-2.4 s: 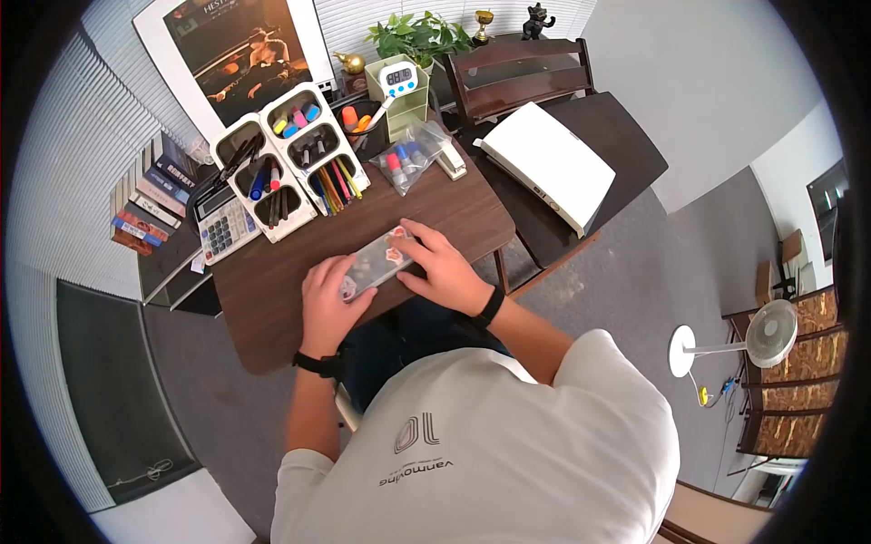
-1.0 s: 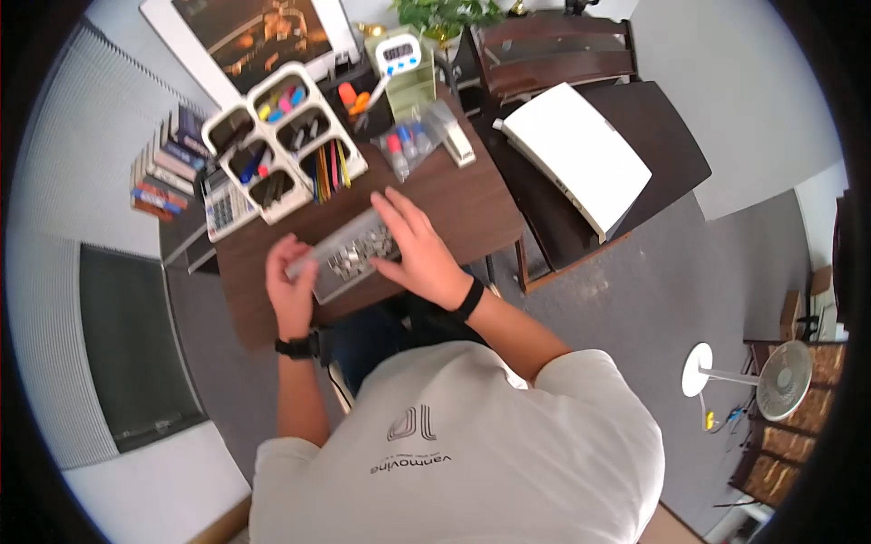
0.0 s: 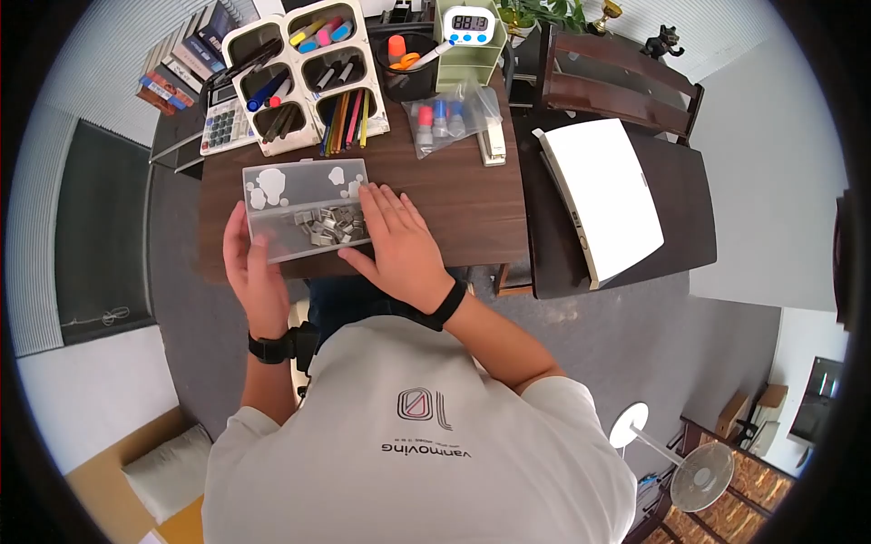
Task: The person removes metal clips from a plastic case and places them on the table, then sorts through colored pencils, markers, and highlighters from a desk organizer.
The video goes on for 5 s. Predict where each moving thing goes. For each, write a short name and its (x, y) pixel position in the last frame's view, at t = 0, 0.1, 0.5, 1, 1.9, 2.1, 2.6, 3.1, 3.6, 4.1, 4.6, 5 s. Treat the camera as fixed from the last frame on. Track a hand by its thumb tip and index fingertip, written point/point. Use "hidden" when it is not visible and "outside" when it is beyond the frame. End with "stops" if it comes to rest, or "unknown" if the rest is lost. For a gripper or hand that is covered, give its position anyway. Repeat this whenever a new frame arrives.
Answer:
translucent plastic case with stickers: (308, 211) (305, 209) (307, 208) (318, 215) (304, 209) (311, 207) (299, 207) (287, 212) (283, 211) (277, 212) (268, 217) (246, 228)
pile of silver metal clips: (332, 224) (334, 224) (354, 218) (353, 222) (326, 222) stops
left hand: (257, 230)/(242, 203) (268, 237)/(240, 200) (322, 249)/(276, 197) (351, 236)/(287, 194) (282, 229)/(249, 199) (287, 234)/(261, 206) (283, 228)/(254, 194) (272, 232)/(242, 198) (273, 233)/(238, 199) (273, 236)/(237, 202) (266, 239)/(224, 207) (236, 256)/(189, 239)
right hand: (345, 251)/(369, 187) (343, 252)/(369, 188) (349, 246)/(370, 186) (354, 243)/(364, 192) (327, 248)/(320, 206) (327, 247)/(320, 208) (327, 246)/(317, 212) (330, 250)/(320, 229) (322, 259)/(315, 243) (324, 258)/(319, 239) (319, 249)/(320, 223) (319, 249)/(313, 232)

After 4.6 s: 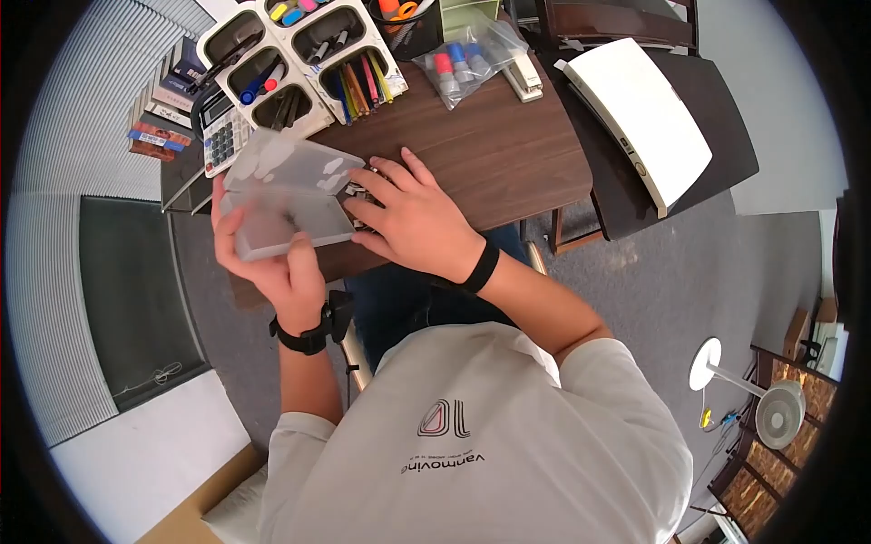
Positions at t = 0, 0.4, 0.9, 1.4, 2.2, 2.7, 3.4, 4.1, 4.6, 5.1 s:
translucent plastic case with stickers: (288, 194) (268, 227) (275, 212) (285, 206) (283, 205) (283, 205) (283, 205) (283, 205) (293, 206) (304, 202)
pile of silver metal clips: (357, 204) (359, 197) (357, 192) (400, 177) (406, 177) (391, 182) (416, 157) (417, 155) (428, 168) (428, 168)
small silver metal clip: hidden hidden hidden hidden hidden hidden hidden hidden (460, 154) (358, 197)
left hand: (296, 234)/(234, 206) (268, 269)/(210, 263) (266, 261)/(225, 247) (271, 262)/(262, 257) (271, 264)/(258, 262) (372, 227)/(362, 195) (406, 193)/(393, 154) (426, 196)/(421, 156) (344, 241)/(336, 219) (352, 237)/(336, 210)
right hand: (362, 235)/(357, 205) (363, 234)/(351, 216) (376, 213)/(364, 197) (366, 223)/(357, 166) (409, 202)/(407, 151) (401, 197)/(395, 146) (443, 179)/(435, 148) (455, 170)/(454, 152) (465, 163)/(460, 151) (375, 225)/(365, 209)

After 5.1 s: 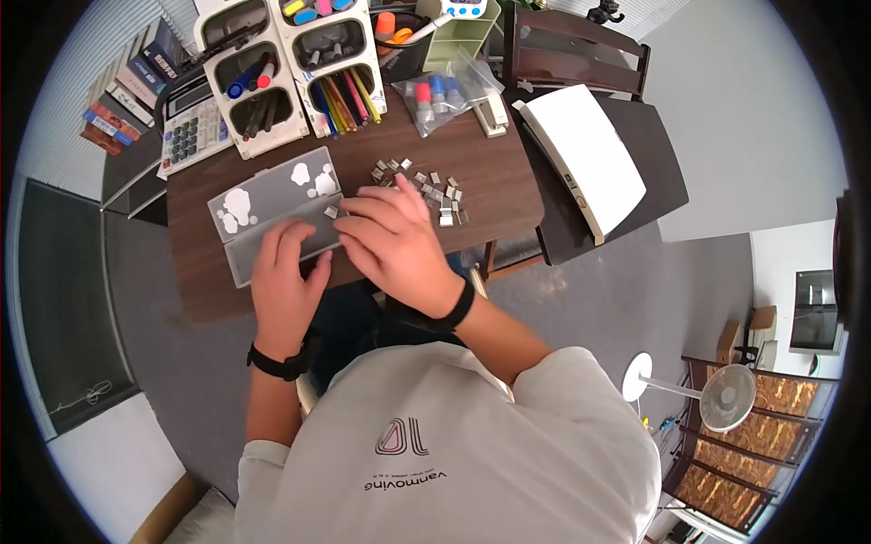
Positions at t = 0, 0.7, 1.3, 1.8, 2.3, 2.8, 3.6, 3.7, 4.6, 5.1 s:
small silver metal clip: hidden (453, 207) (451, 208) (347, 208) hidden hidden hidden hidden (352, 212) (352, 212)
small silver metal clip: hidden hidden hidden hidden hidden hidden hidden hidden (451, 201) (420, 212)
left hand: (321, 253)/(310, 224) (325, 247)/(325, 215) (331, 243)/(327, 217) (340, 243)/(334, 220) (170, 390)/(149, 136) (161, 511)/(54, 183) (212, 222)/(197, 188) (218, 225)/(199, 190) (234, 245)/(230, 201) (234, 248)/(230, 203)
right hand: (352, 241)/(346, 224) (461, 218)/(466, 205) (452, 219)/(460, 212) (361, 231)/(369, 227) (460, 220)/(462, 211) (447, 222)/(452, 209) (449, 211)/(454, 206) (442, 209)/(446, 204) (453, 209)/(456, 192) (430, 217)/(429, 207)

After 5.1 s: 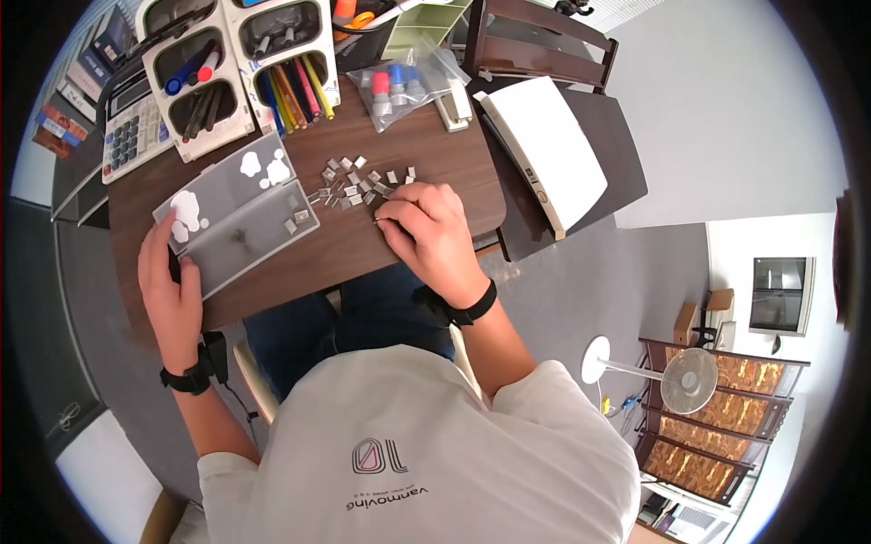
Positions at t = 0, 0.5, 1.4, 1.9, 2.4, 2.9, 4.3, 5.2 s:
small silver metal clip: (377, 218) (344, 216) (284, 215) stops
small silver metal clip: hidden hidden (370, 196) (367, 200) (270, 234) stops
right hand: (388, 222)/(387, 212) (289, 216)/(288, 210) (390, 200)/(393, 186) (383, 201)/(386, 189) (293, 232)/(292, 224) (376, 218)/(380, 203) (365, 208)/(367, 196) (362, 203)/(366, 189)

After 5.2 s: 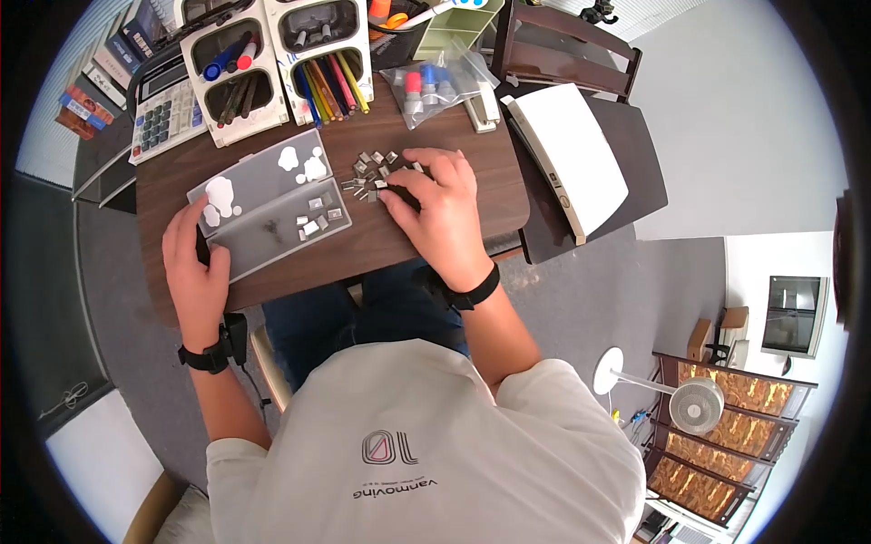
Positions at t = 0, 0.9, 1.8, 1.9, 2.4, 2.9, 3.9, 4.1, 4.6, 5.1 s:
right hand: (392, 196)/(396, 182) (354, 209)/(355, 200) (383, 206)/(386, 198) (383, 204)/(386, 196) (291, 231)/(293, 225) (403, 188)/(403, 181) (322, 214)/(321, 210) (367, 197)/(365, 191) (401, 189)/(405, 184) (342, 225)/(344, 224)

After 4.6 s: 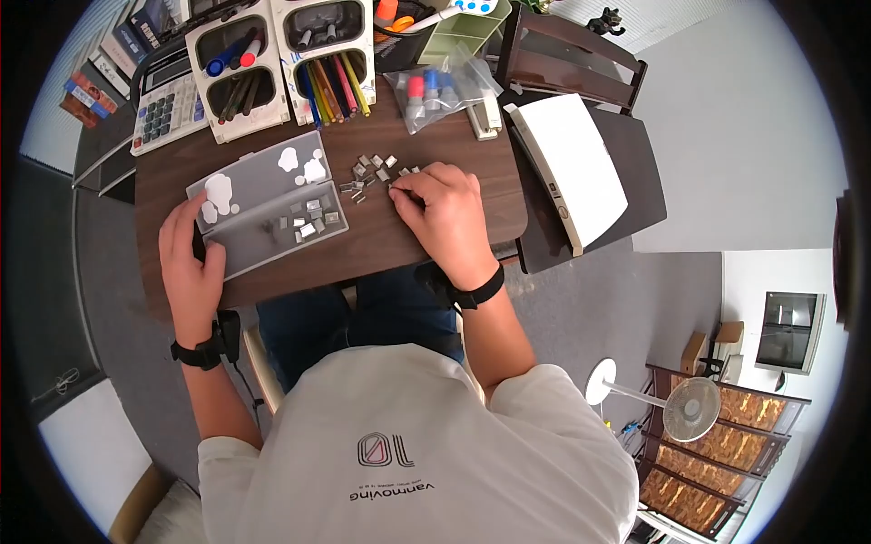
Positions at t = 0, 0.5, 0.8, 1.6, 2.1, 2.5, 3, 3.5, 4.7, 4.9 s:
right hand: (400, 194)/(403, 189) (338, 228)/(340, 226) (381, 202)/(381, 196) (366, 204)/(371, 203) (368, 205)/(372, 201) (308, 232)/(307, 227) (429, 220)/(433, 211) (404, 214)/(407, 207) (363, 216)/(365, 209) (298, 213)/(300, 209)

